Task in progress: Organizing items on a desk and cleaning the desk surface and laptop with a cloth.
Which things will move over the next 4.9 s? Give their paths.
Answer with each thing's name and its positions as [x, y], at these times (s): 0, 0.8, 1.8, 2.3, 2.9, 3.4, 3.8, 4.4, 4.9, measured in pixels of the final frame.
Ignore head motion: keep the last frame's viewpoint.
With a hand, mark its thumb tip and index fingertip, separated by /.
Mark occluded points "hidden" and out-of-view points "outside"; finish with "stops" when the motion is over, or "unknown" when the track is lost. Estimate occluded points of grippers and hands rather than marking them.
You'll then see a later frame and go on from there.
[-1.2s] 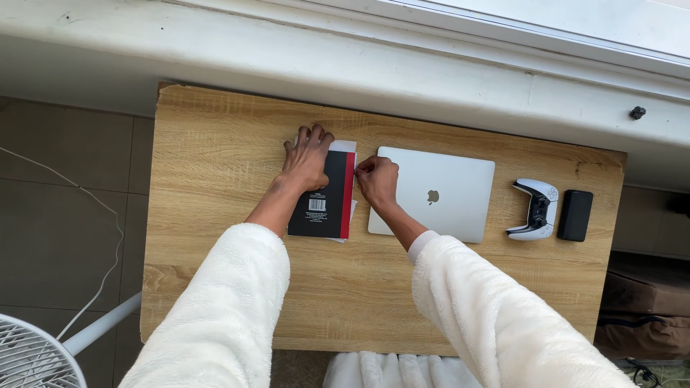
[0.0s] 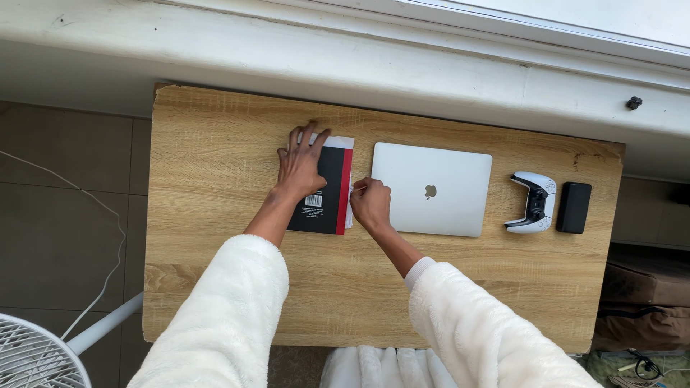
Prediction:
slim dark gray oblong case: hidden outside outside outside outside outside [591, 276] [521, 229] [365, 228]
left hand: [315, 181]/[326, 131] [319, 195]/[282, 181] outside outside outside outside [593, 302]/[571, 279] [519, 251]/[501, 243] [377, 247]/[361, 245]
right hand: [355, 193]/[356, 189] [352, 231]/[353, 222] outside outside outside outside [562, 296]/[576, 285] [508, 275]/[518, 246] [430, 257]/[431, 241]

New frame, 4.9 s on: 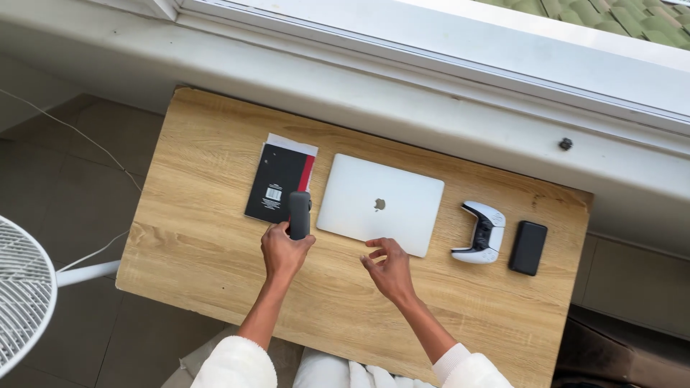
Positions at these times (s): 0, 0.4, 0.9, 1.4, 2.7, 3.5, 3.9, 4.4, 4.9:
black notebook with red spine and loose papers: [280, 183] [280, 183] [279, 177] [244, 166] [245, 165] hidden hidden hidden hidden
slim dark gray oblong case: [299, 214] [299, 189] [310, 181] [292, 173] [303, 175] hidden hidden hidden hidden
left hand: [311, 237]/[298, 233] [307, 212]/[299, 207] [306, 196]/[287, 159] [273, 189]/[254, 150] [327, 227]/[323, 195] outside outside outside/[686, 385] outside
right hand: [360, 257]/[367, 245] [296, 198]/[317, 198] [310, 184]/[330, 187] [293, 177]/[309, 182] [341, 239]/[350, 245] outside outside outside outside

